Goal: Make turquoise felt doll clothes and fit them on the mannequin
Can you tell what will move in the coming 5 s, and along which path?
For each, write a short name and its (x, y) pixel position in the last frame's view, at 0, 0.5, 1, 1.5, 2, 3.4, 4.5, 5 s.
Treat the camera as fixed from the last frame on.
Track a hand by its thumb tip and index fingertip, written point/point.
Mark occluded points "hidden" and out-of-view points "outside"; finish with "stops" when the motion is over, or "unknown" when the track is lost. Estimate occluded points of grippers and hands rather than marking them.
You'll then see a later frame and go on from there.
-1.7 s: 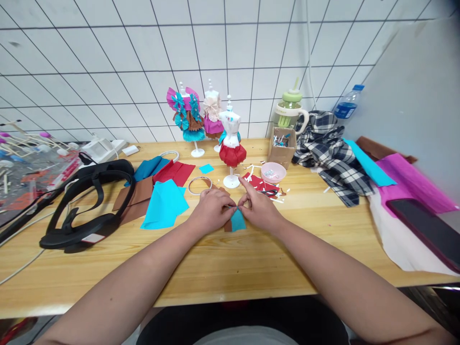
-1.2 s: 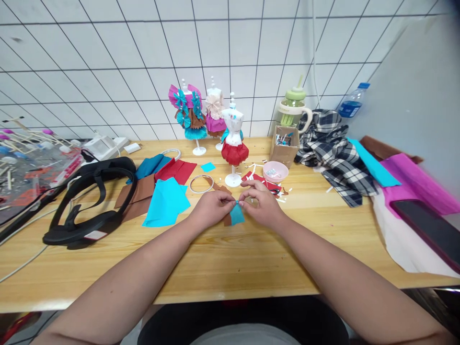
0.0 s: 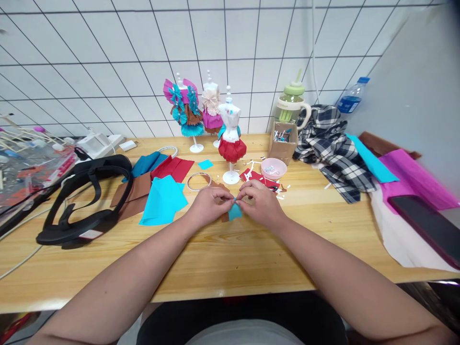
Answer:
small turquoise and brown fabric piece: (234, 212) (234, 209) (236, 210) (236, 214) (236, 213) (236, 216) (235, 202) (235, 201)
left hand: (233, 201)/(235, 203) (236, 201)/(235, 203) (236, 201)/(234, 200) (233, 203)/(235, 201) (230, 204)/(233, 204) (231, 201)/(233, 197) (235, 211)/(233, 210) (231, 208)/(230, 211)
right hand: (239, 201)/(238, 199) (237, 202)/(239, 201) (239, 201)/(242, 200) (241, 202)/(239, 202) (244, 203)/(239, 203) (244, 205)/(242, 205) (240, 210)/(240, 206) (243, 207)/(241, 206)

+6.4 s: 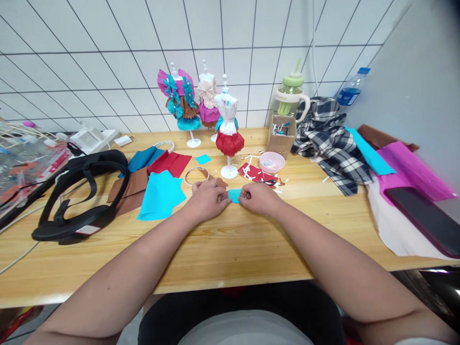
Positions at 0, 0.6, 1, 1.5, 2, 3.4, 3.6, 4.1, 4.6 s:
small turquoise and brown fabric piece: (234, 196) (233, 196) (235, 195) (234, 193) (234, 211) (235, 206) (236, 207) (234, 205) (231, 199)
left hand: (231, 200)/(224, 202) (229, 199)/(225, 195) (232, 200)/(233, 201) (233, 200)/(232, 199) (232, 201)/(231, 204) (228, 202)/(231, 204) (228, 203)/(231, 207) (227, 202)/(231, 207) (221, 191)/(224, 186)
right hand: (243, 199)/(244, 202) (241, 200)/(238, 198) (240, 201)/(238, 201) (240, 196)/(240, 197) (239, 190)/(234, 195) (243, 200)/(240, 201) (244, 201)/(240, 204) (248, 199)/(240, 196) (245, 197)/(237, 198)

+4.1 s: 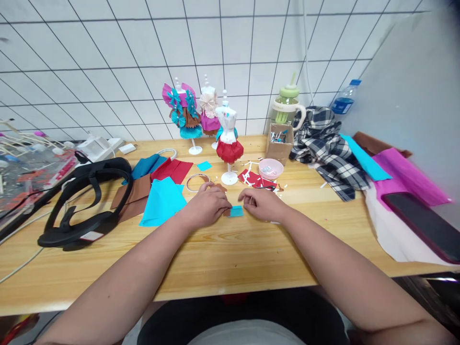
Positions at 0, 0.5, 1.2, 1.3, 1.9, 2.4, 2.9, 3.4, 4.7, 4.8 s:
left hand: (228, 208)/(232, 213) (222, 197)/(225, 192) (231, 207)/(229, 209) (231, 208)/(228, 208) (204, 188)/(208, 187) (198, 187)/(198, 186) (233, 209)/(231, 204) (228, 207)/(230, 209) stops
right hand: (248, 204)/(240, 202) (246, 203)/(237, 204) (246, 206)/(236, 208) (246, 206)/(236, 207) (247, 203)/(240, 204) (237, 205)/(234, 197) (239, 205)/(237, 206) (239, 208)/(234, 204) (233, 214)/(231, 216) (234, 214)/(231, 216)

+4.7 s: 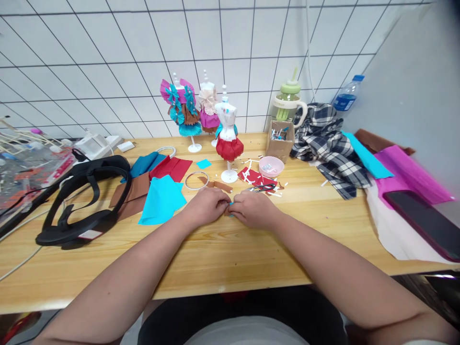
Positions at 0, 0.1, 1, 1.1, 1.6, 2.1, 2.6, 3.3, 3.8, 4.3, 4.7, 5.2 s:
thin roll of white tape: (196, 181) (196, 181) (196, 181) (196, 181) (196, 181) (197, 181) (203, 170) (224, 182) (225, 187) (224, 187) (228, 183) (205, 176)
left hand: (226, 204)/(230, 207) (225, 204)/(230, 206) (225, 203)/(230, 205) (226, 204)/(230, 205) (228, 205)/(232, 206) (195, 189)/(198, 188) (207, 178)/(207, 177) (232, 196)/(233, 197) (236, 199)/(237, 197) (233, 199)/(235, 200) (231, 196)/(233, 198) (209, 180)/(212, 180)
right hand: (232, 212)/(230, 214) (233, 212)/(230, 214) (238, 211)/(233, 214) (239, 207)/(233, 207) (243, 203)/(240, 202) (245, 202)/(241, 200) (244, 190)/(239, 185) (238, 193)/(235, 186) (237, 193)/(233, 186) (236, 196)/(238, 193) (235, 193)/(235, 193) (242, 188)/(241, 190)

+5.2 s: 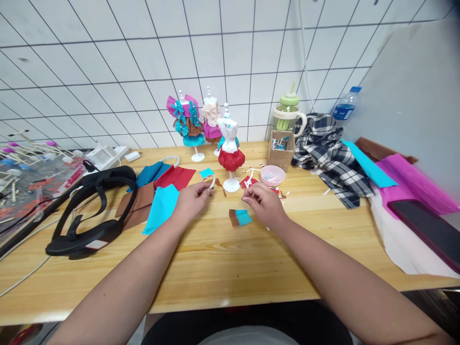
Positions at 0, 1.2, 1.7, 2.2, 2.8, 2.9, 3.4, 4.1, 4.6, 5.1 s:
small strip of white tape: (244, 198) (235, 200) (236, 200) (235, 207) (232, 204) (232, 204) (233, 206) stops
left hand: (212, 189)/(215, 190) (237, 203)/(237, 205) (237, 205)/(240, 205) (235, 206)/(234, 208) (230, 204)/(234, 205) (230, 204)/(234, 206) (231, 206)/(232, 210) (230, 206)/(231, 210) (232, 208)/(234, 210) (232, 210)/(234, 213)
right hand: (244, 198)/(244, 200) (245, 199)/(242, 196) (240, 203)/(239, 204) (239, 206)/(236, 206) (237, 206)/(233, 205) (237, 206)/(233, 204) (238, 207)/(234, 206) (238, 206)/(235, 204) (239, 209)/(237, 209) (239, 210)/(237, 211)

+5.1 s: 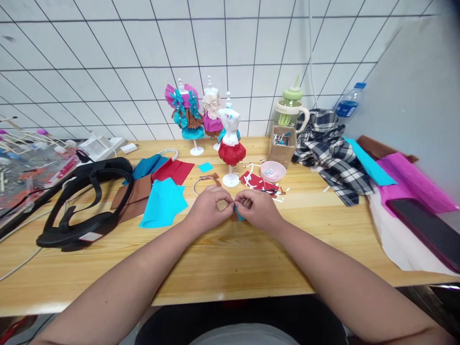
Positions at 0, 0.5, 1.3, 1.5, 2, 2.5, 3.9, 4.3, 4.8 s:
left hand: (232, 204)/(233, 208) (230, 200)/(233, 203) (233, 200)/(233, 202) (231, 199)/(233, 201) (231, 203)/(233, 207) (232, 202)/(233, 205) (234, 202)/(237, 202) (236, 205)/(238, 205) (231, 201)/(234, 196)
right hand: (238, 205)/(236, 205) (237, 202)/(234, 201) (236, 201)/(232, 201) (237, 201)/(232, 201) (237, 204)/(237, 204) (241, 201)/(242, 200) (238, 201)/(236, 198) (241, 202)/(240, 203) (247, 202)/(241, 182)

